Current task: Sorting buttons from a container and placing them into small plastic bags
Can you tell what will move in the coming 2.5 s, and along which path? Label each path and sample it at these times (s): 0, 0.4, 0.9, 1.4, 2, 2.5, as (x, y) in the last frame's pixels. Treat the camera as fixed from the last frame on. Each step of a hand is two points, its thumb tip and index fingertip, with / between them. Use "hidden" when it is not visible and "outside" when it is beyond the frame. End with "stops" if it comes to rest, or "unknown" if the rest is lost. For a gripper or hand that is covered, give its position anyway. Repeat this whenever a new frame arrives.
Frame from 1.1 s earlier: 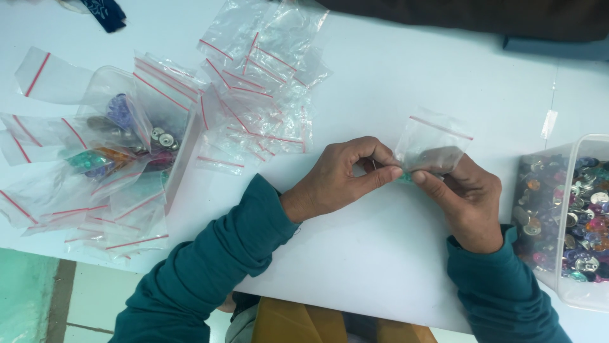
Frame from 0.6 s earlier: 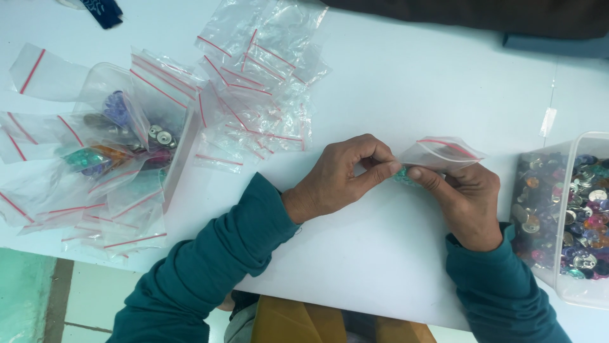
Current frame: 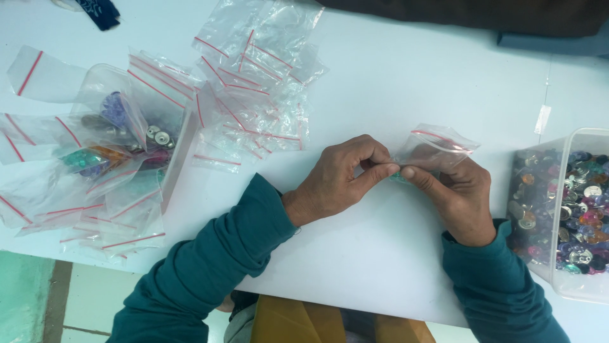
small zip bag with green buttons: (426, 154) (417, 139) (415, 147) (425, 155) (415, 150) (426, 164)
left hand: (391, 164)/(383, 171) (397, 168)/(388, 165) (394, 163)/(378, 171) (399, 170)/(384, 175) (401, 176)/(392, 178) (404, 188)/(392, 186)
right hand: (406, 171)/(405, 166) (407, 163)/(407, 159) (396, 166)/(397, 162) (401, 165)/(401, 164) (422, 159)/(420, 156) (422, 169)/(423, 155)

